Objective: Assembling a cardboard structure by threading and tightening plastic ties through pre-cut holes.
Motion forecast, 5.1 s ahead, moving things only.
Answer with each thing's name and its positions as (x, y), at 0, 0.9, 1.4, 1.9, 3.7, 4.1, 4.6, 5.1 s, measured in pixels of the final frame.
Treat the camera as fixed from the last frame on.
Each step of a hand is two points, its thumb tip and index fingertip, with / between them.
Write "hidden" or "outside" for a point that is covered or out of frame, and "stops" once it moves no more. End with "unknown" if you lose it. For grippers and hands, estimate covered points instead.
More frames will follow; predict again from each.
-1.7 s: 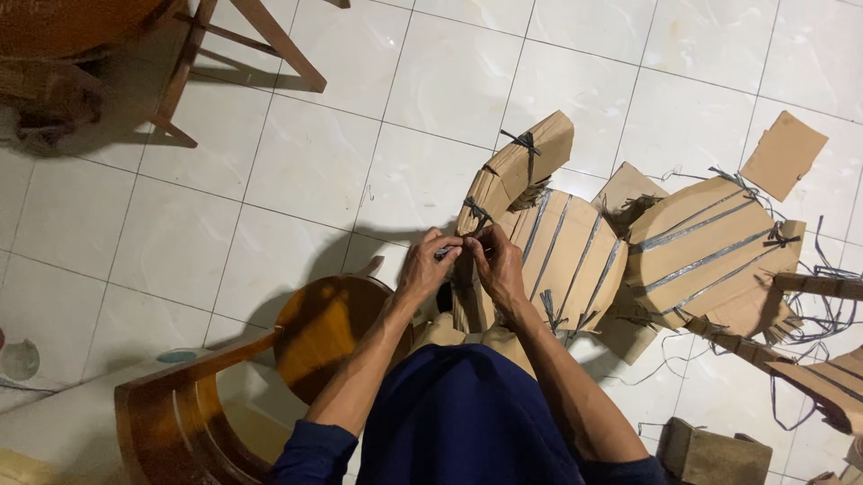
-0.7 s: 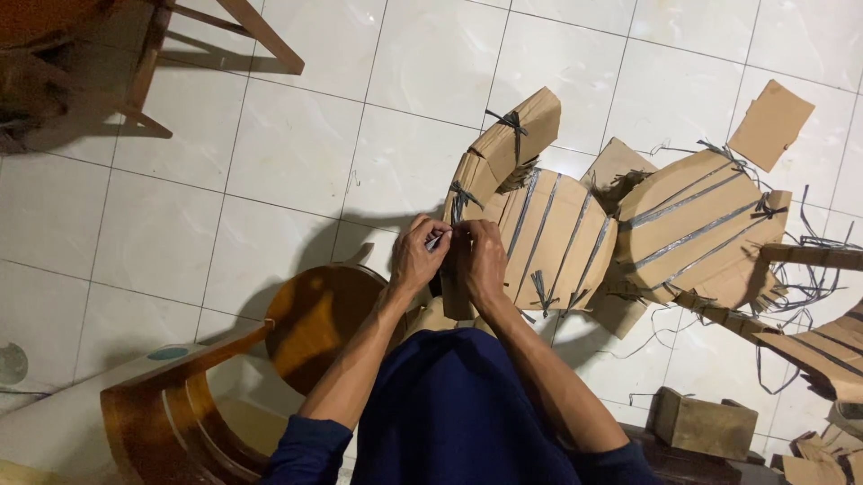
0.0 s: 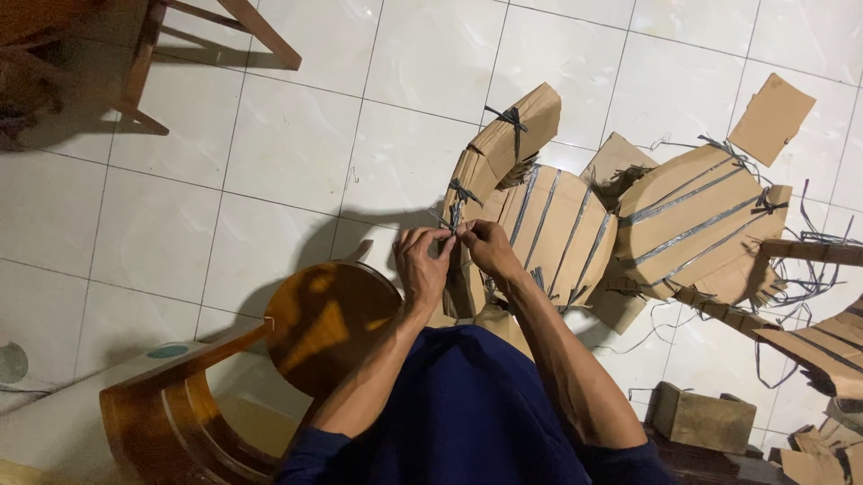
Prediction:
long grey plastic tie: hidden hidden hidden hidden (731, 323) (712, 337) (771, 342) (792, 346)
left hand: (451, 242)/(449, 238) (440, 251)/(435, 246) (337, 339)/(329, 343) (422, 329)/(418, 326) (742, 312)/(725, 303) (691, 269)/(691, 261) (726, 238)/(722, 241) (771, 354)/(765, 353)
right hand: (457, 234)/(456, 241) (483, 222)/(480, 230) (544, 388)/(541, 392) (537, 373)/(529, 372) (698, 348)/(701, 349) (682, 330)/(689, 330) (750, 380)/(751, 380) (766, 357)/(755, 349)

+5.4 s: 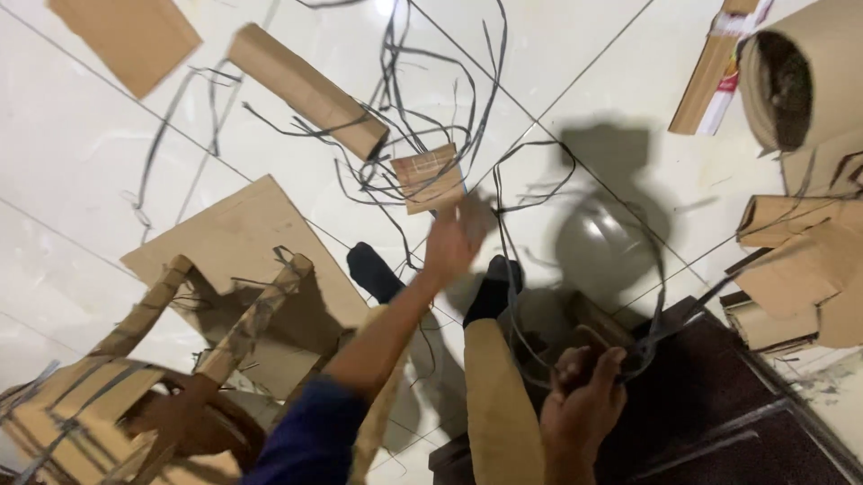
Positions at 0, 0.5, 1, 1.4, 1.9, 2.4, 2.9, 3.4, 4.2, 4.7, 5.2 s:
long grey plastic tie: (614, 357) (585, 314) (585, 428) outside outside outside outside outside outside outside outside
bunch of grey plastic ties: (425, 115) (435, 155) (5, 475) hidden hidden hidden outside (198, 428) (251, 459) outside (268, 459)
left hand: (486, 233)/(487, 218) (426, 216)/(425, 210) (112, 455)/(118, 414) outside unknown
right hand: (623, 352)/(590, 345) (574, 338)/(554, 315) (560, 483)/(523, 439) outside outside outside outside outside outside outside outside

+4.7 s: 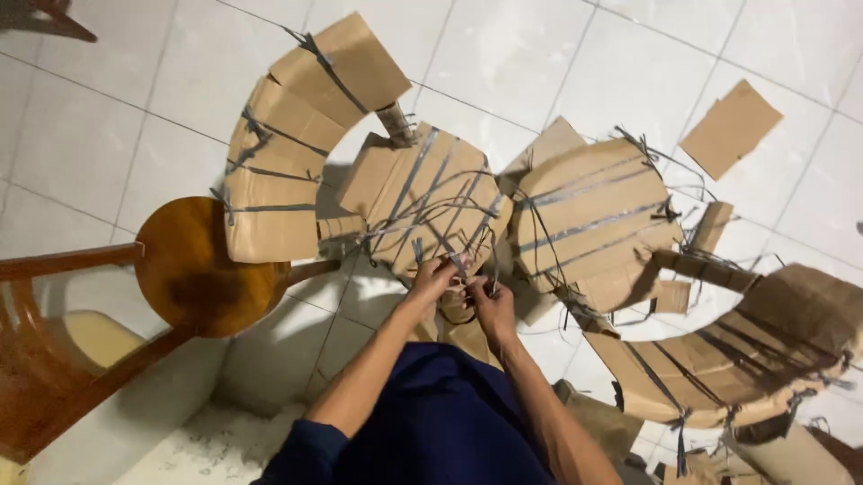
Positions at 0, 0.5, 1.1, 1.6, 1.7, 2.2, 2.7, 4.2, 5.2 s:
long grey plastic tie: (475, 280) (505, 247) (416, 172) (379, 157) (380, 156) (370, 157) (313, 107) (361, 202) (335, 175)
bunch of grey plastic ties: (442, 226) (428, 237) stops
left hand: (460, 250)/(455, 249) (435, 215)/(412, 211) (282, 89)/(290, 97) (316, 104)/(330, 113) (320, 106)/(335, 110) (349, 119)/(359, 106) (277, 67)/(290, 66) (371, 131)/(371, 144) (322, 99)/(346, 112)
right hand: (471, 277)/(467, 285) (508, 246)/(510, 250) (405, 177)/(408, 175) (379, 153)/(372, 157) (382, 156)/(375, 159) (370, 158)/(365, 163) (407, 157)/(397, 158) (434, 202)/(429, 202) (396, 157)/(388, 160)

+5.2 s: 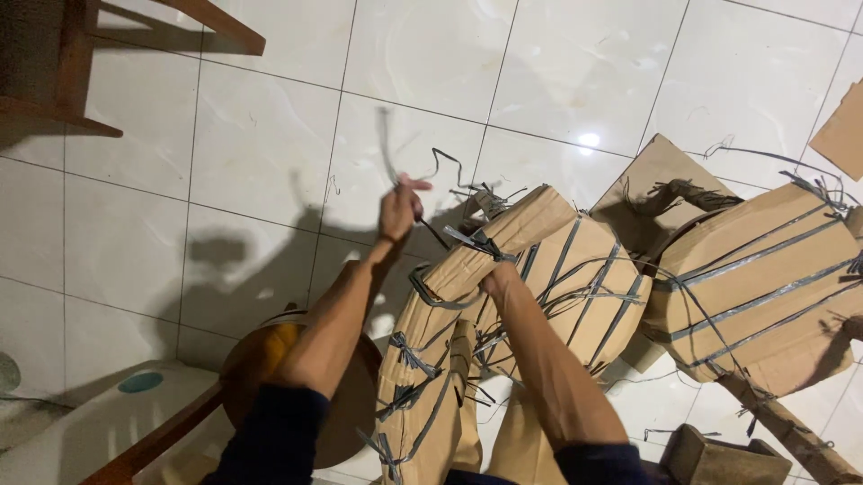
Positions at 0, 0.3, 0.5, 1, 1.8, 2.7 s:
long grey plastic tie: (429, 263) (426, 272) (428, 280) (442, 285) (472, 336) (426, 229)
left hand: (404, 183)/(432, 190) (361, 162)/(386, 199) (343, 194)/(359, 231) (338, 233)/(363, 267) (427, 257)/(441, 266) (434, 230)/(441, 235)
right hand: (488, 222)/(479, 228) (524, 288)/(514, 289) (553, 328)/(535, 329) (529, 324)/(513, 316) (574, 409)/(549, 397) (455, 272)/(451, 263)

